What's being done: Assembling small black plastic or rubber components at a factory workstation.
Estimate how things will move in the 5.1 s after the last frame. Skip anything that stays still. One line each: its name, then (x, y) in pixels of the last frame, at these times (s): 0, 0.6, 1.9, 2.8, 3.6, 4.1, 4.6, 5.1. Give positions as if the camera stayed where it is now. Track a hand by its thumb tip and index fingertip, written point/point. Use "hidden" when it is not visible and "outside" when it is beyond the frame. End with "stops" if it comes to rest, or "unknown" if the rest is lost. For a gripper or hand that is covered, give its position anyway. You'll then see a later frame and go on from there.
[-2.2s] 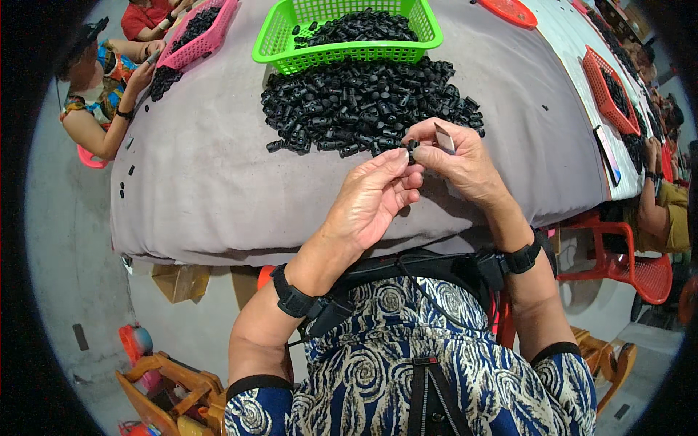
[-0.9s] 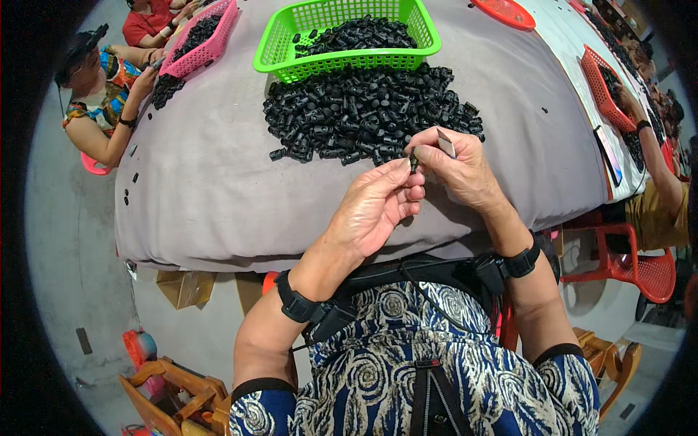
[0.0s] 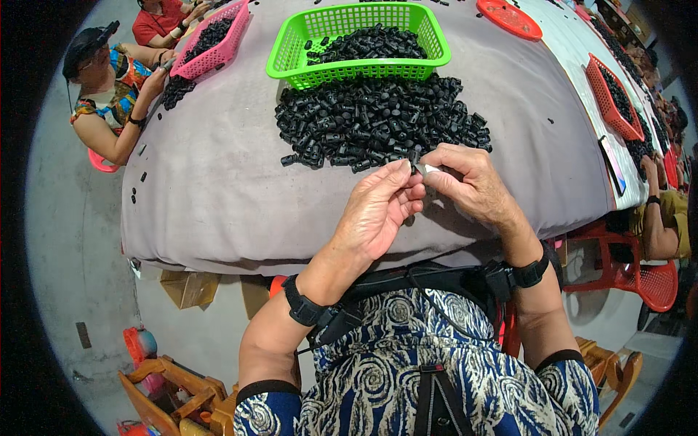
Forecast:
small metal trimming blade: (428, 170) (427, 157) (435, 156) (431, 171) (430, 169) (429, 171) (441, 162) (456, 134)
small black rubber component: (414, 166) (417, 164) (423, 170) (419, 172) (416, 167) (418, 172) (422, 172) (436, 144)
left hand: (402, 167)/(409, 167) (407, 168)/(418, 173) (411, 172)/(420, 173) (409, 169)/(419, 173) (404, 167)/(413, 169) (408, 170)/(417, 171) (413, 173)/(423, 176) (384, 158)/(396, 165)
right hand: (429, 173)/(427, 168) (431, 158)/(429, 157) (439, 162)/(438, 161) (435, 176)/(434, 172) (434, 173)/(431, 169) (432, 177)/(433, 172) (424, 170)/(426, 171) (442, 144)/(446, 151)

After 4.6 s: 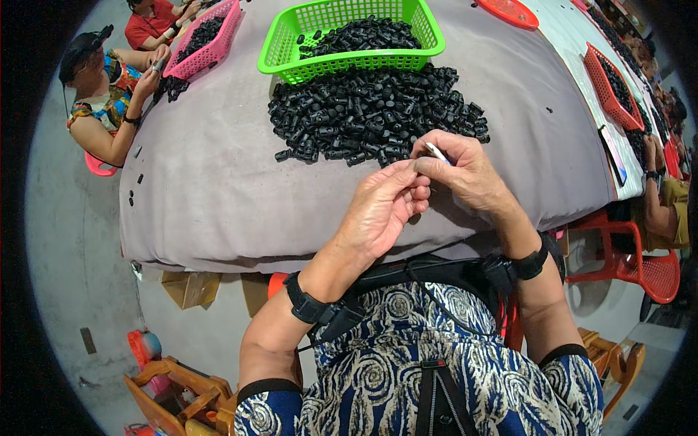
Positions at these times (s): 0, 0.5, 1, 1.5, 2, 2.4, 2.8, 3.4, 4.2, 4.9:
small metal trimming blade: (436, 153) (451, 124) (437, 107) (425, 157) (448, 149) (444, 147) (444, 149) (451, 142) (451, 147) (445, 152)
small black rubber component: (417, 163) (431, 134) hidden hidden hidden hidden hidden hidden hidden hidden
small black rubber component: hidden (428, 149) (428, 149) (405, 159) (412, 156) (408, 165) (404, 159) (414, 165) (419, 167) (411, 158)
left hand: (408, 165)/(418, 167) (378, 149)/(391, 157) (379, 150)/(389, 154) (384, 152)/(392, 156) (392, 155)/(398, 157) (404, 158)/(414, 161) (400, 158)/(408, 161) (405, 163)/(417, 166) (403, 161)/(411, 160) (402, 161)/(411, 161)
right hand: (419, 161)/(422, 162) (437, 134)/(442, 141) (417, 124)/(426, 115) (421, 166)/(422, 148) (430, 159)/(423, 146) (425, 161)/(413, 154) (413, 162)/(414, 151) (428, 144)/(421, 154) (427, 146)/(425, 158) (417, 159)/(416, 155)

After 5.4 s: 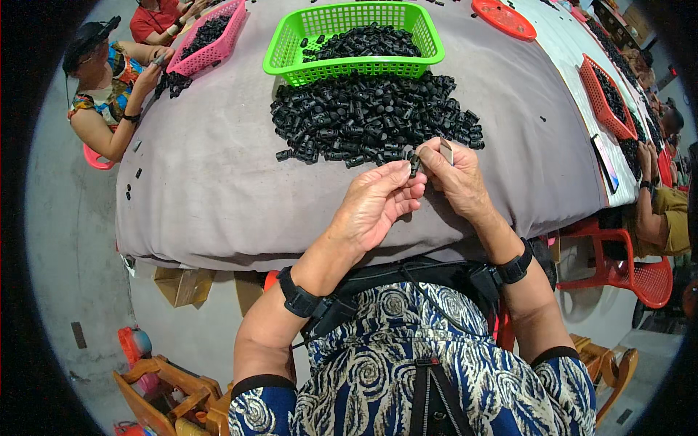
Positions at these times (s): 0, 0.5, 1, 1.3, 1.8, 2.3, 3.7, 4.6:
small metal trimming blade: (446, 152) (445, 153) (445, 156) (447, 135) (471, 55) (488, 137) (437, 147) (438, 149)
small black rubber component: hidden hidden hidden hidden (477, 144) (474, 145) (406, 159) (405, 163)
right hand: (422, 154)/(417, 162) (419, 157)/(414, 162) (421, 157)/(417, 162) (423, 147)/(429, 148) (445, 68)/(453, 72) (481, 152)/(486, 145) (406, 163)/(412, 162) (410, 156)/(403, 155)

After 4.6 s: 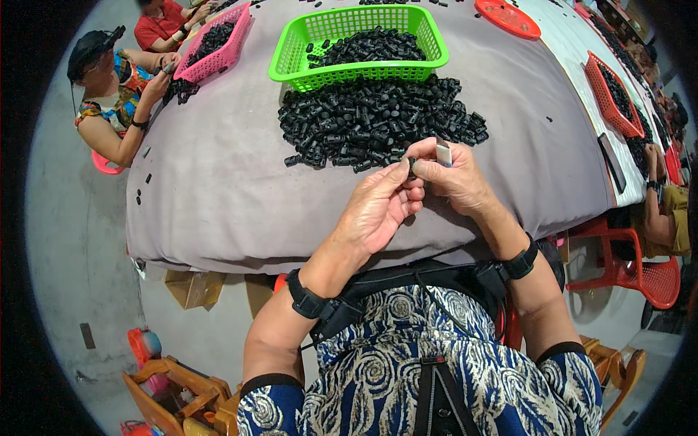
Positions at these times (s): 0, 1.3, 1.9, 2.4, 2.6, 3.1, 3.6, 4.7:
small metal trimming blade: (444, 153) (450, 149) (416, 163) (417, 163) (432, 140) (417, 162) (419, 162) (450, 147)
left hand: (400, 161)/(412, 171) (409, 168)/(421, 173) (391, 158)/(400, 159) (395, 158)/(404, 160) (410, 168)/(420, 171) (394, 156)/(401, 158) (400, 160)/(410, 162) (407, 165)/(418, 169)
right hand: (416, 160)/(409, 160) (426, 151)/(422, 161) (418, 165)/(417, 165) (418, 167)/(418, 164) (433, 143)/(430, 143) (418, 165)/(419, 162) (423, 163)/(424, 163) (431, 149)/(428, 158)

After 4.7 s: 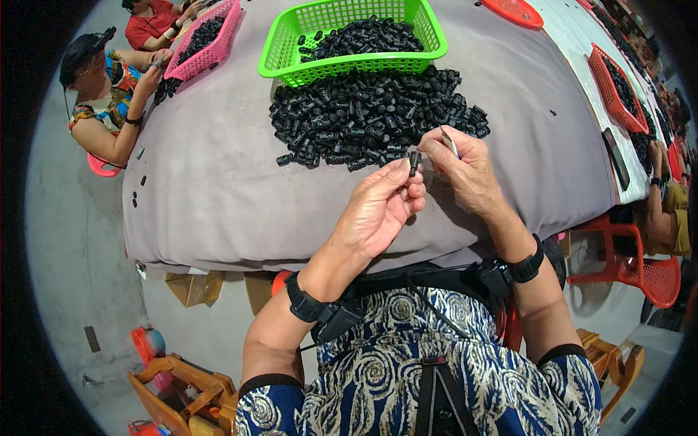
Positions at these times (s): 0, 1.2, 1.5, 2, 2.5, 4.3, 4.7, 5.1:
small metal trimming blade: (449, 144) (451, 107) outside (505, 116) (493, 127) (442, 148) (444, 140) (415, 155)
small black rubber component: (414, 163) (427, 121) (409, 14) hidden hidden hidden hidden hidden
small black rubber component: hidden hidden hidden (482, 132) (474, 137) (409, 167) (407, 157) (401, 155)
left hand: (403, 163)/(415, 168) (393, 161)/(404, 170) (398, 164)/(408, 170) (397, 164)/(406, 170) (404, 166)/(413, 170) (397, 161)/(411, 165) (392, 159)/(405, 161) (386, 152)/(398, 154)
right hand: (429, 145)/(426, 154) (429, 117)/(439, 131) (423, 13)/(423, 27) (491, 127)/(495, 121) (480, 146)/(488, 141) (412, 158)/(409, 159) (423, 142)/(416, 144) (416, 159)/(415, 156)

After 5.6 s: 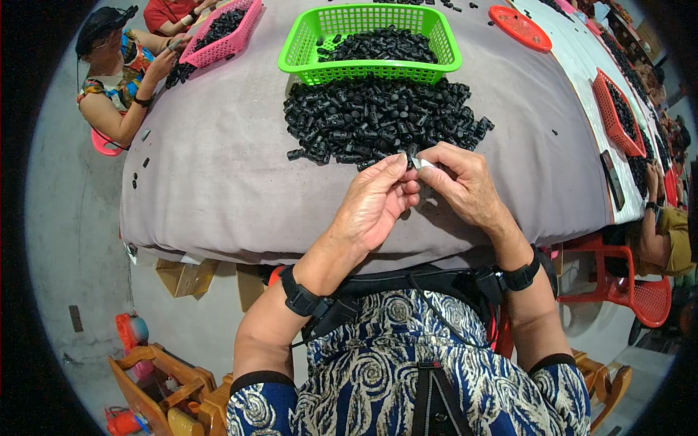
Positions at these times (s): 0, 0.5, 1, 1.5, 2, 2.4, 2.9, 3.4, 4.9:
small metal trimming blade: (421, 163) (438, 143) (423, 166) (435, 152) (437, 159) (450, 152) (449, 109) (501, 115) (446, 151)
small black rubber component: (410, 161) (416, 162) (413, 162) (423, 167) (422, 169) (424, 173) (431, 125) hidden hidden
left hand: (399, 159)/(407, 162) (403, 161)/(415, 166) (400, 161)/(410, 165) (410, 166)/(420, 171) (411, 168)/(424, 169) (412, 167)/(423, 172) (405, 166)/(417, 180) (399, 154)/(411, 177) (402, 161)/(409, 160)
right hand: (425, 168)/(423, 165) (440, 146)/(438, 148) (429, 168)/(428, 168) (439, 155)/(439, 157) (423, 169)/(421, 168) (429, 158)/(425, 168) (435, 122)/(448, 121) (486, 124)/(486, 123) (422, 160)/(425, 165)

